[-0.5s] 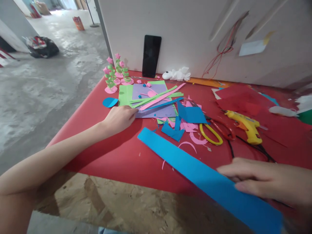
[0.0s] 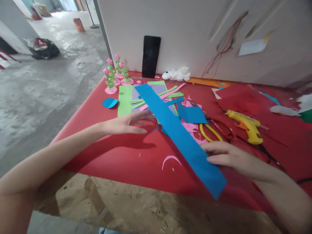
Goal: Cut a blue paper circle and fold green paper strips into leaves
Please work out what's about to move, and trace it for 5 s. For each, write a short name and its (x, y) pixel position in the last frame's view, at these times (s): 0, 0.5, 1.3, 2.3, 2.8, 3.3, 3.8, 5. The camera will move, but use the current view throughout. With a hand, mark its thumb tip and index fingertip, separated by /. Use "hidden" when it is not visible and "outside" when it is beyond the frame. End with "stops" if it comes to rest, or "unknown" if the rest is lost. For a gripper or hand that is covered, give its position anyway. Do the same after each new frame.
narrow blue paper strip: (161, 105) (161, 105) (161, 105) (159, 108) (158, 99) (186, 111) (212, 122) (204, 128)
wide blue paper strip: (176, 133) (150, 141) (138, 136) (144, 142) (145, 128) (148, 111) stops
left hand: (145, 126)/(156, 114) (150, 119)/(157, 121) (149, 125)/(152, 126) (135, 115)/(137, 117) (136, 109)/(136, 109) (145, 120)/(149, 121) (157, 150)/(162, 134) (162, 149)/(167, 150)
right hand: (199, 160)/(190, 159) (155, 180)/(162, 185) (154, 175)/(158, 183) (157, 123)/(154, 131) (157, 113)/(153, 118) (170, 106)/(168, 114) (182, 128)/(189, 148) (175, 137)/(176, 152)

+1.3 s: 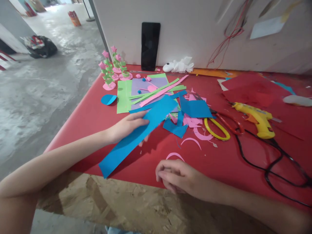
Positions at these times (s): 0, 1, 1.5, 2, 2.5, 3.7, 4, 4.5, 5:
narrow blue paper strip: (155, 102) (160, 103) (159, 93) (190, 104) (220, 116) (210, 123) (204, 121) (209, 121) (215, 121)
wide blue paper strip: (139, 133) (145, 139) (146, 125) (148, 107) stops
left hand: (150, 122)/(153, 123) (135, 112)/(138, 113) (135, 105)/(136, 105) (145, 116)/(149, 117) (159, 148)/(164, 130) (164, 146)/(170, 147) (167, 158)/(172, 149) (174, 162)/(177, 130) (174, 150)/(164, 140)
right hand: (156, 174)/(160, 182) (159, 119)/(156, 128) (158, 109)/(154, 114) (172, 100)/(170, 109) (185, 124)/(194, 145) (177, 133)/(179, 149) (175, 135)/(177, 148) (172, 140)/(173, 147) (170, 147)/(176, 152)

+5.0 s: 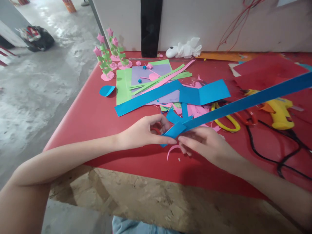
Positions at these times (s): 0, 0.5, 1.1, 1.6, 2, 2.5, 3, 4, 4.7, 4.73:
narrow blue paper strip: (227, 109) (218, 107) (221, 111) (226, 121) (230, 124) (229, 118) (212, 98) (116, 46) (113, 48) (113, 48)
left hand: (178, 143)/(166, 132) (178, 149)/(184, 133) (178, 140)/(176, 131) (178, 142)/(165, 140) (176, 140)/(164, 139) (177, 141)/(171, 141) (176, 133)/(169, 133) (176, 152)/(177, 148) (174, 153)/(175, 150) (174, 153)/(175, 150)
right hand: (173, 139)/(180, 145) (191, 117)/(190, 129) (183, 127)/(188, 140) (182, 131)/(192, 145) (182, 129)/(191, 144) (184, 127)/(191, 139) (183, 115)/(185, 124) (112, 60)/(115, 57) stops

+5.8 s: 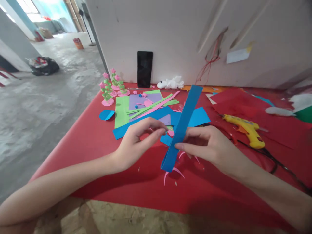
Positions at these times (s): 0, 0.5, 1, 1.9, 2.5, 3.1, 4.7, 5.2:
narrow blue paper strip: (182, 127) (191, 132) (188, 134) (219, 111) (224, 120) (224, 124) (221, 115) (218, 118)
left hand: (166, 130)/(166, 134) (188, 144)/(183, 145) (184, 141)/(181, 146) (189, 144)/(183, 146) (185, 147)/(177, 152) (187, 144)/(172, 158) (186, 135)/(168, 154) (184, 136)/(167, 154)
right hand: (172, 144)/(175, 149) (181, 151)/(185, 161) (178, 149)/(185, 159) (192, 131)/(204, 152) (193, 132)/(204, 152) (212, 122)/(231, 150) unknown

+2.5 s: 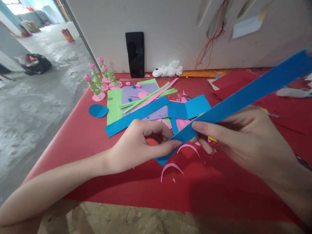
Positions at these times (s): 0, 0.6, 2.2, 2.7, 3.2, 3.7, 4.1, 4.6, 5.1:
narrow blue paper strip: (229, 106) (230, 111) (225, 100) (221, 104) (221, 103) (220, 104) (220, 104) (219, 102) (226, 95)
left hand: (180, 143)/(171, 149) (182, 140)/(165, 157) (180, 129)/(161, 152) (177, 130)/(158, 152) (181, 130)/(156, 151) (174, 130)/(157, 151) (175, 129)/(156, 151) (174, 130)/(161, 156) (174, 132)/(158, 147)
right hand: (188, 124)/(203, 148) (212, 110)/(238, 145) unknown

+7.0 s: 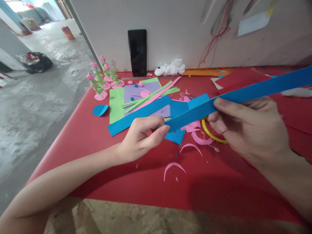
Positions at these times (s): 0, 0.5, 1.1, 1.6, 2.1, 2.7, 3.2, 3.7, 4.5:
narrow blue paper strip: (234, 97) (218, 102) (200, 113) (184, 143) (185, 160) (178, 166) (176, 152) (176, 147) (175, 147)
left hand: (174, 124)/(154, 144) (181, 153)/(164, 161) (181, 147)/(163, 161) (183, 143)/(183, 142) (174, 145)/(186, 150) (162, 139)/(178, 153) (172, 136)/(179, 129) (180, 136)/(169, 141) (186, 138)/(168, 143)
right hand: (208, 99)/(218, 115) (196, 114)/(209, 125) (184, 124)/(198, 135) (175, 152)/(182, 155) (181, 153)/(185, 158) (181, 155)/(180, 159) (176, 149)/(179, 150) (174, 146)/(176, 147) (173, 140)/(180, 148)

